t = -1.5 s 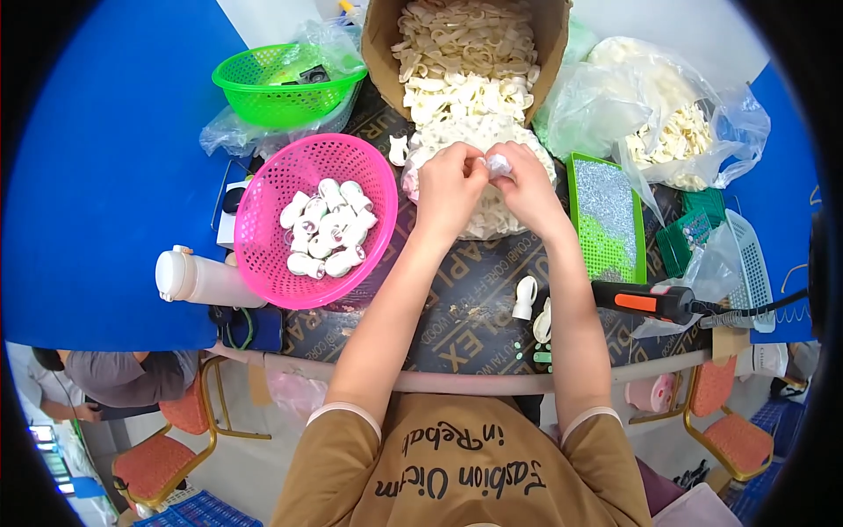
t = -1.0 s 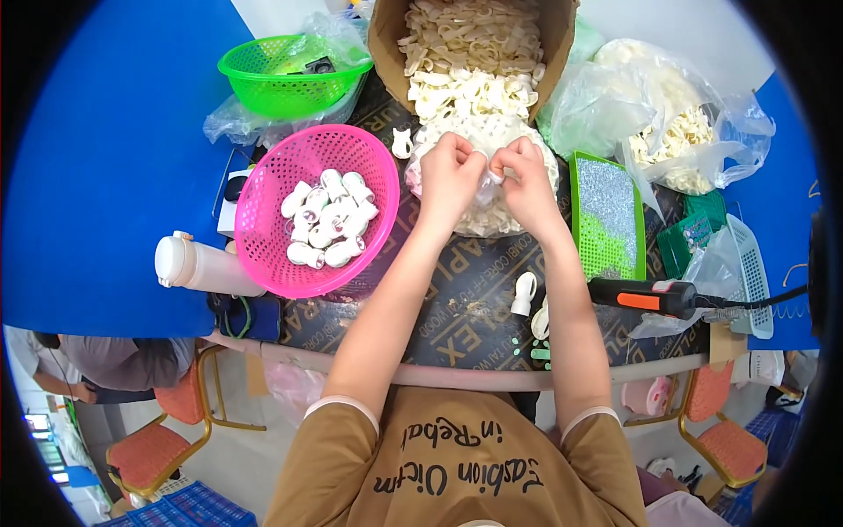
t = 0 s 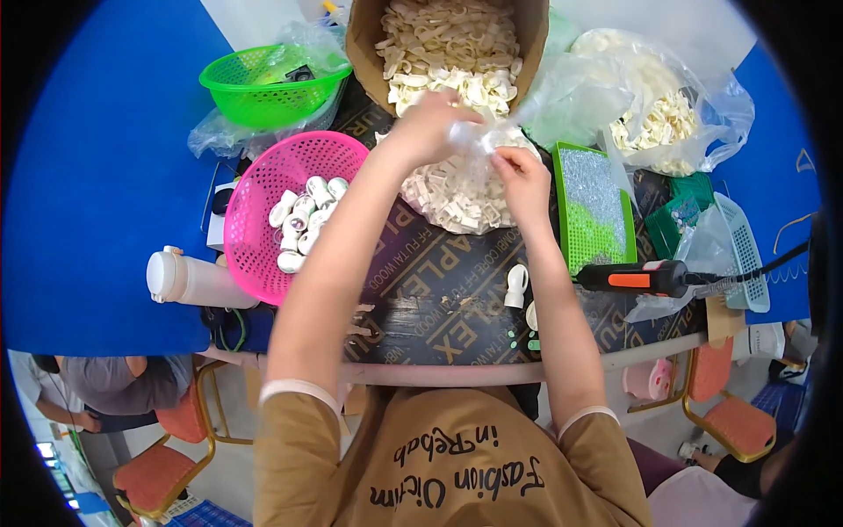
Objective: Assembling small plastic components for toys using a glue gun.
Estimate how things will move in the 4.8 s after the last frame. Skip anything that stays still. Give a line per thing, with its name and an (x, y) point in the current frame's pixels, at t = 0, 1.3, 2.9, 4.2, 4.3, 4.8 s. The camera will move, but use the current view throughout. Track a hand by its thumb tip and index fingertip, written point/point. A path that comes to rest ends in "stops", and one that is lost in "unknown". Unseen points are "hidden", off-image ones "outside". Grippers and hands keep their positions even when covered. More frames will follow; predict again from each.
clear plastic bag of small white parts: (464, 178) (453, 162) (476, 183) stops
white plastic toy shell: (516, 285) (516, 285) (516, 285) (511, 297) (512, 295) (500, 300)
cream plastic toy shell: (532, 315) (532, 315) (532, 315) (498, 321) (495, 311) (483, 301)
left hand: (460, 138)/(471, 126) (492, 53)/(481, 71) (459, 59)/(453, 30) (519, 299)/(509, 276) (523, 319)/(514, 276) (518, 291)/(510, 283)
right hand: (489, 162)/(494, 156) (523, 152)/(509, 121) (517, 360)/(513, 350) (529, 317)/(524, 296) (532, 319)/(523, 299) (516, 328)/(509, 306)

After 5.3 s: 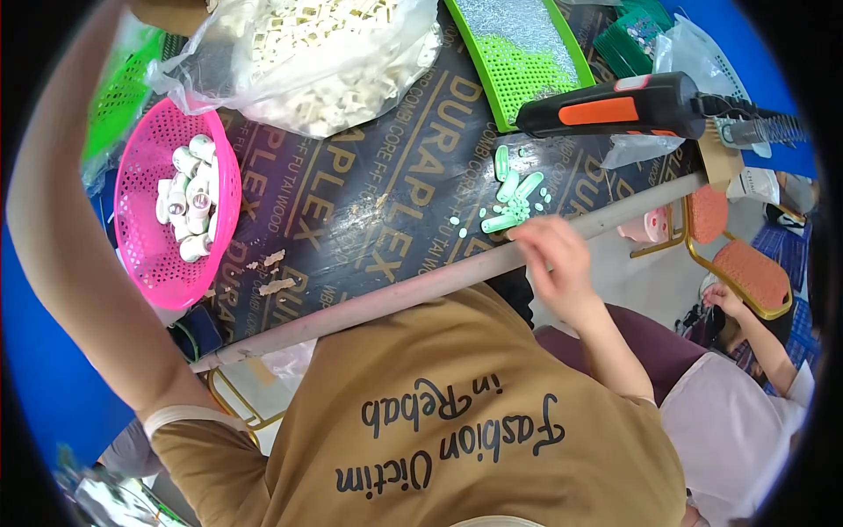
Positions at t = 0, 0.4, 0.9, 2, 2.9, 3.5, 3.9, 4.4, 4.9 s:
bunch of oblong mint-green plastic pieces: (510, 188) (510, 188) (539, 190) (427, 270) (491, 225) (570, 214) (618, 256) (599, 272) (602, 223)
pile of green circuit boards with LED reflectors: hidden (34, 266) (34, 266) (34, 266) (34, 266) (333, 171) (309, 191) stops
right hand: (526, 243)/(516, 236) (551, 181)/(545, 170) (566, 171)/(560, 167) (430, 207)/(430, 226) (506, 235)/(511, 223) (558, 228)/(561, 207) (632, 207)/(613, 229) (595, 236)/(580, 246) (568, 201)/(567, 191)

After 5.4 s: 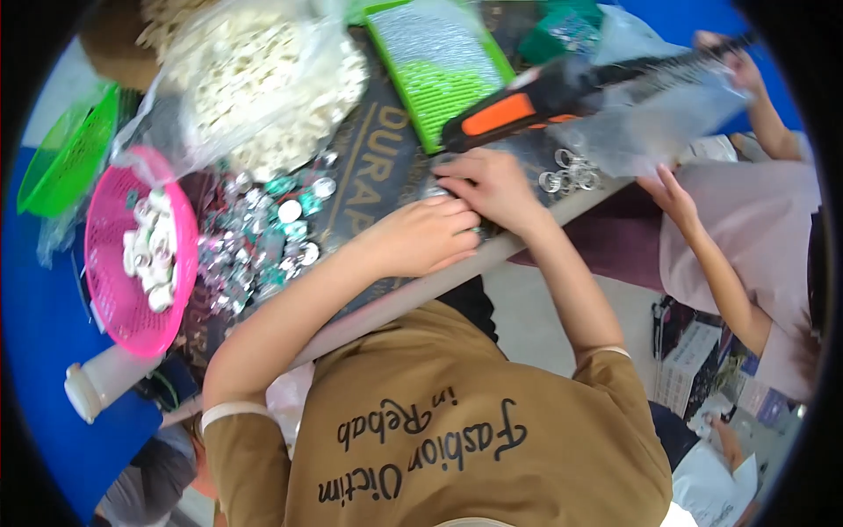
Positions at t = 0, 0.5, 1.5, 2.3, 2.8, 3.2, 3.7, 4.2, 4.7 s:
bunch of oblong mint-green plastic pieces: (510, 199) (492, 178) (562, 210) (542, 220) (468, 257) (401, 241) (434, 248) (501, 230) (465, 216)
handful of tiny mint-green buttons: (454, 231) (454, 231) hidden hidden (413, 234) (373, 231) (407, 220) (398, 233) (389, 245)
left hand: (462, 258)/(464, 244) (429, 307)/(434, 292) (479, 251)/(477, 237) (499, 210)/(465, 219) (406, 148)/(398, 196) (366, 175)/(368, 218) (405, 178)/(413, 203) (372, 186)/(371, 234) (378, 207)/(400, 212)
right hand: (447, 184)/(442, 170) (467, 178)/(466, 163) (539, 197)/(539, 193) (516, 202)/(516, 197) (436, 250)/(453, 220) (389, 240)/(394, 233) (402, 250)/(404, 244) (488, 233)/(492, 223) (437, 214)/(434, 197)

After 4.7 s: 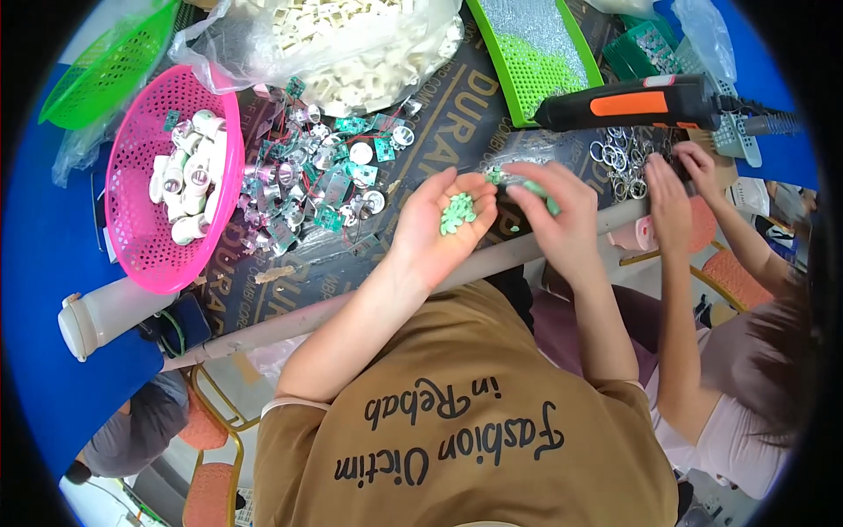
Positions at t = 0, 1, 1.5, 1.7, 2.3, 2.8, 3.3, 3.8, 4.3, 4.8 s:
bunch of oblong mint-green plastic pieces: (541, 196) (451, 115) (536, 180) (519, 176) (515, 209) (518, 193) (514, 204) (530, 238) (572, 203) (562, 201)
handful of tiny mint-green buttons: (457, 212) (453, 230) (439, 227) (435, 231) (439, 232) (435, 232) (436, 229) (441, 235) hidden hidden
left hand: (447, 171)/(472, 180) (441, 191)/(466, 199) (424, 188)/(451, 192) (423, 192)/(452, 191) (424, 194)/(458, 189) (422, 195)/(457, 189) (425, 191)/(460, 184) (433, 200)/(459, 200) outside outside
right hand: (513, 189)/(514, 171) (447, 122)/(444, 110) (507, 177)/(502, 160) (501, 179)/(502, 167) (485, 197)/(479, 182) (484, 203)/(480, 184) (489, 211)/(486, 192) (502, 232)/(503, 225) (557, 185)/(557, 180) (548, 181)/(549, 177)

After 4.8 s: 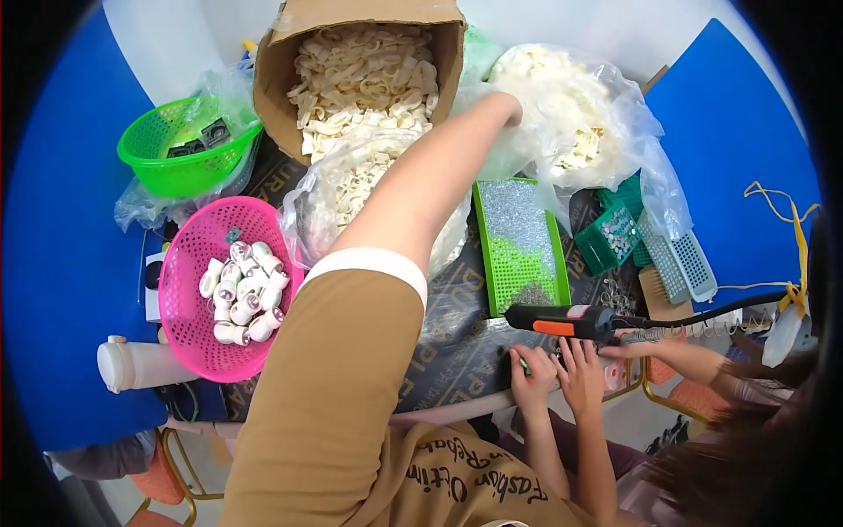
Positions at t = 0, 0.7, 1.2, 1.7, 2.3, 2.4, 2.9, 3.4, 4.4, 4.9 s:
bunch of oblong mint-green plastic pieces: (524, 366) (515, 364) (492, 262) (563, 122) (579, 306) (569, 291) (527, 233) stops
left hand: (488, 121)/(483, 126) (492, 104)/(485, 92) (431, 171)/(449, 170) (353, 391)/(375, 386) (399, 415)/(407, 418) (412, 410)/(418, 413) (418, 412)/(415, 418) (417, 419)/(414, 422) stops
right hand: (513, 352)/(515, 349) (519, 335)/(511, 351) (502, 226)/(492, 238) (562, 77)/(551, 80) (617, 299)/(599, 290) (621, 257)/(603, 222) (484, 369)/(485, 361) (465, 372)/(463, 366) stops

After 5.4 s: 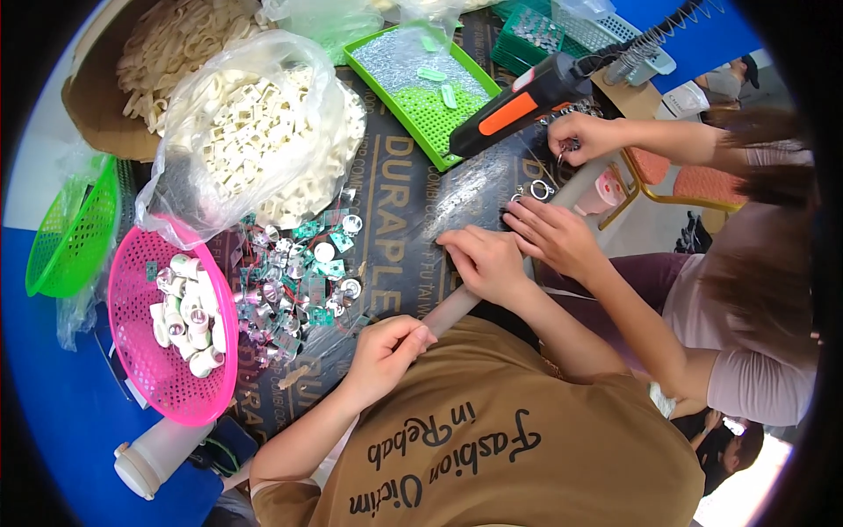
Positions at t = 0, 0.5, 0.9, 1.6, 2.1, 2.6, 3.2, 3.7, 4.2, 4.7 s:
pile of green circuit boards with LED reflectors: (292, 279) (292, 279) (292, 279) (292, 279) (280, 294) (283, 291) (276, 314) stops
green circuit board with wired LED reflector: hidden hidden hidden hidden hidden (388, 221) (365, 267) (383, 288) (420, 311) (425, 327)
left hand: (423, 330)/(429, 340) (427, 329)/(432, 339) (428, 331)/(432, 339) (417, 324)/(418, 325) (342, 323)/(315, 297) (303, 322)/(287, 303) (314, 300)/(337, 247) (371, 301)/(368, 273) (410, 315)/(419, 293) (410, 329)/(420, 304)
right hand: (452, 247)/(446, 242) (456, 246)/(449, 240) (455, 246)/(449, 240) (455, 246)/(448, 242) (393, 225)/(381, 214) (396, 223)/(391, 203) (382, 202)/(354, 218) (265, 160)/(255, 145) (268, 150)/(240, 126) (249, 122)/(238, 116)

